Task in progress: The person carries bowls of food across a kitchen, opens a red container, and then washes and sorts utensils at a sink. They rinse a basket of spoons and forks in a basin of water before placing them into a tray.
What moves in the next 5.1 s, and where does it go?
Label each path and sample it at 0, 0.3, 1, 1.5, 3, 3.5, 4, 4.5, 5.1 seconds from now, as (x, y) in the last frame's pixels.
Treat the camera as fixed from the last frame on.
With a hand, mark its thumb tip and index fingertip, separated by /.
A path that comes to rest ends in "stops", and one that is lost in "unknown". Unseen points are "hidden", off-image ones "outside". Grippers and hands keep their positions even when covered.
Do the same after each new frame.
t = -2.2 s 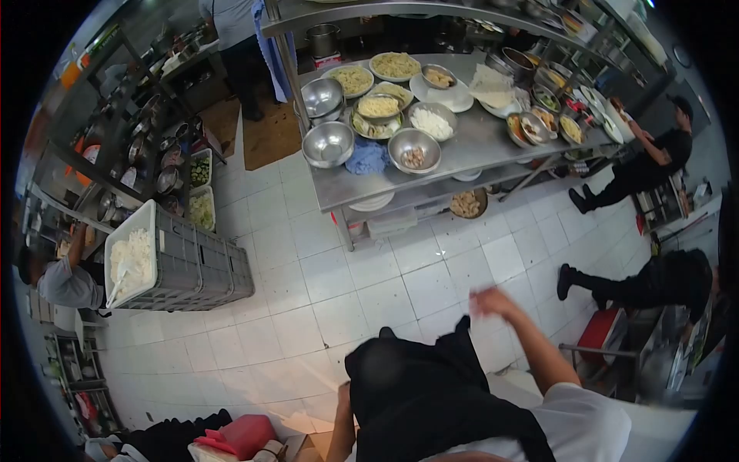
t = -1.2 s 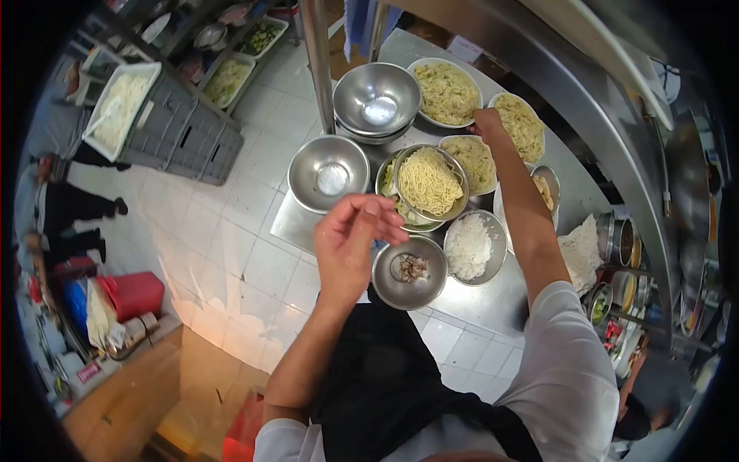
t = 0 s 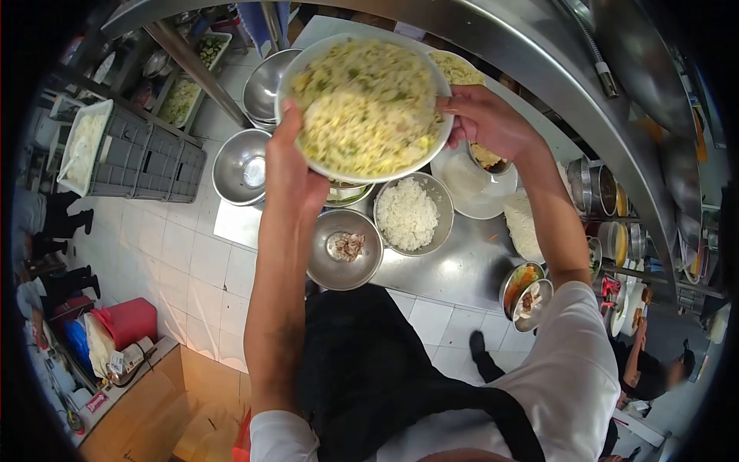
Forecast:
round white bowl of fried rice: (364, 106) (307, 165) (207, 273) (154, 279) (50, 303) (34, 264) (31, 242) (30, 247) (29, 270)
round white bowl of fried rice: (457, 72) (457, 72) (471, 72) (492, 104) (36, 234) hidden hidden hidden (27, 246)
left hand: (297, 104)/(321, 91) (222, 187)/(253, 160) (167, 330)/(177, 295) (130, 330)/(135, 302) (53, 323)/(54, 313) (34, 280)/(36, 272) (31, 258)/(34, 252) (29, 258)/(31, 254) (31, 276)/(32, 275)
right hand: (441, 101)/(429, 110) (502, 85)/(497, 90) (498, 84)/(491, 88) (533, 141)/(526, 137) (37, 226)/(38, 229) unknown

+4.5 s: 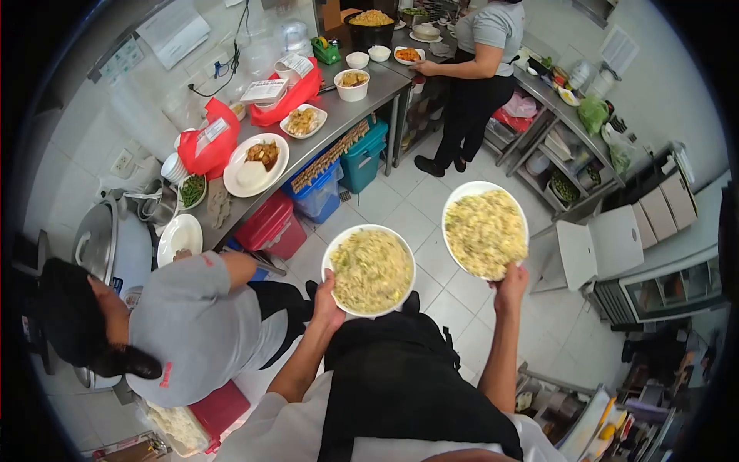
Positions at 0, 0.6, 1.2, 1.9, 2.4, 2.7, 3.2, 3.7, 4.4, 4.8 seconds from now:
round white bowl of fried rice: (368, 270) (365, 131) (357, 115) (353, 105) (347, 106) (343, 100) stops
round white bowl of fried rice: (485, 230) (440, 120) (390, 89) (381, 75) stops
white paper tub of browned food: (352, 83) (352, 83) (352, 83) (352, 83) (342, 83) (338, 74) stops
left hand: (328, 269)/(348, 265) (341, 144)/(349, 140) (338, 129)/(343, 129) (340, 121)/(340, 122) (333, 120)/(335, 121) (327, 111)/(328, 119) (325, 107)/(325, 112) (332, 215)/(333, 213) (227, 446)/(227, 446) outside
right hand: (508, 258)/(500, 260) (461, 126)/(455, 129) (409, 90)/(405, 91) (367, 63)/(367, 67) (337, 72)/(336, 73) (333, 64)/(331, 65) (344, 32)/(339, 32) (273, 113)/(272, 117) (185, 303)/(188, 301) (129, 353)/(129, 347)

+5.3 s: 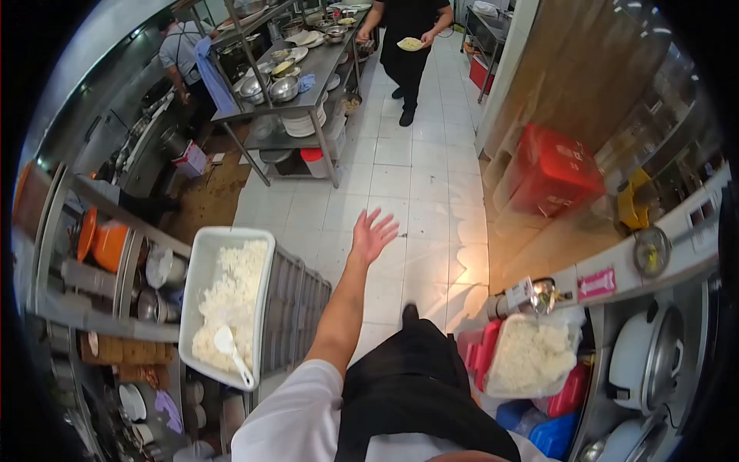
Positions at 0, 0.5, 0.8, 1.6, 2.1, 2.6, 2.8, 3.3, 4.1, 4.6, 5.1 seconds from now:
square white bowl of fried rice: (410, 44) (410, 44) (410, 44) (362, 120) (375, 381) outside outside hidden hidden hidden hidden
left hand: (364, 210)/(381, 209) (379, 86)/(392, 90) (380, 79)/(389, 90) (330, 142)/(344, 133) (344, 388)/(345, 362) outside outside outside outside unknown
right hand: (481, 387)/(484, 388) (467, 200)/(461, 200) (458, 192)/(454, 195) (385, 132)/(374, 141) (330, 336)/(341, 341) outside outside outside unknown

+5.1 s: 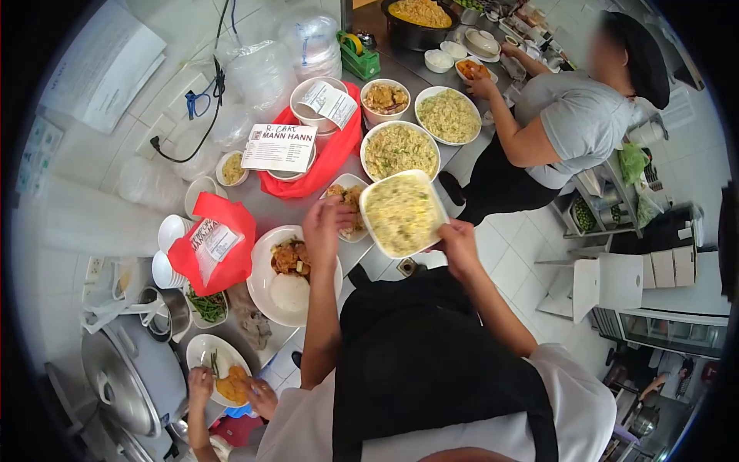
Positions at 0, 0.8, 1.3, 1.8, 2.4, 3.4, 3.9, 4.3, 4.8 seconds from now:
square white bowl of fried rice: (403, 214) (423, 55) (404, 66) (417, 57) hidden hidden hidden hidden hidden
left hand: (330, 200)/(340, 198) (306, 212)/(311, 208) (299, 232)/(304, 228) (300, 229)/(306, 224) (413, 380)/(416, 369) outside outside outside outside
right hand: (439, 230)/(426, 225) (434, 66)/(427, 69) (409, 75)/(406, 76) (434, 89)/(427, 84) (436, 372)/(440, 373) (384, 427)/(384, 427) outside outside outside

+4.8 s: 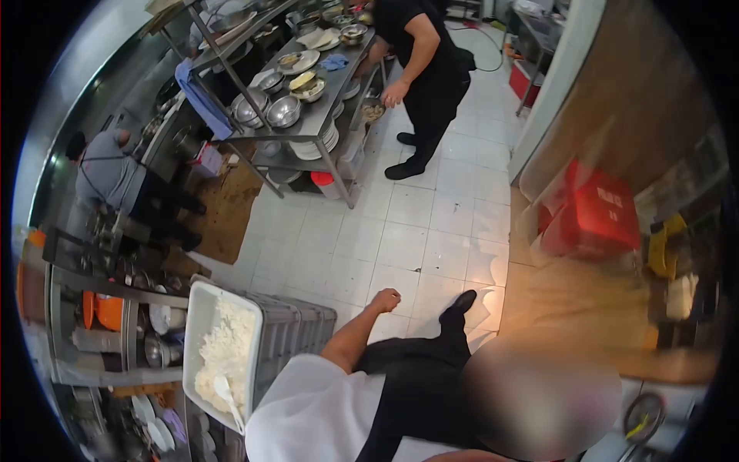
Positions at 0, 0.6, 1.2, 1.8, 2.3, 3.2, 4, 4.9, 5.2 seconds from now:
red cooler lid: (603, 208) (603, 208) (603, 208) (603, 208) (603, 208) (603, 208) (628, 215) (639, 215) (645, 214)
clear plastic strip curtain: (612, 196) (608, 146) (685, 239) (564, 84) (527, 84) hidden hidden hidden hidden
left hand: (398, 297)/(399, 300) (455, 271)/(449, 273) (579, 157)/(582, 156) (590, 132)/(586, 139) (585, 181)/(578, 178) (575, 211)/(569, 211) (637, 244)/(631, 245) (639, 215)/(638, 225) (644, 203)/(644, 214)
right hand: (471, 363)/(471, 361) (559, 163)/(556, 159) (648, 211)/(647, 213) (688, 330)/(683, 335) (651, 326)/(645, 330) (659, 253)/(656, 253) (644, 331)/(641, 330) (649, 312)/(645, 315) (642, 309)/(638, 311)

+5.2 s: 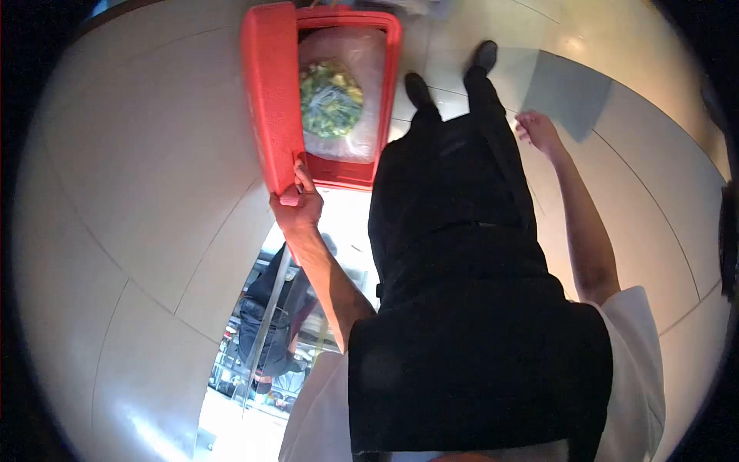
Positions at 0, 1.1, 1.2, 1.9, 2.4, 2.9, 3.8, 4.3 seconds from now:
red cooler lid: (273, 102) (292, 100) (292, 100) (292, 100) (292, 100) (292, 100) hidden hidden
left hand: (271, 189)/(293, 163) (323, 90)/(335, 84) (312, 89)/(322, 85) (327, 83)/(330, 87) (365, 59)/(364, 63) outside unknown
right hand: (521, 118)/(518, 120) (553, 105)/(546, 103) (547, 105)/(540, 103) (522, 125)/(522, 125) (545, 122)/(540, 121) (570, 59)/(563, 60) unknown

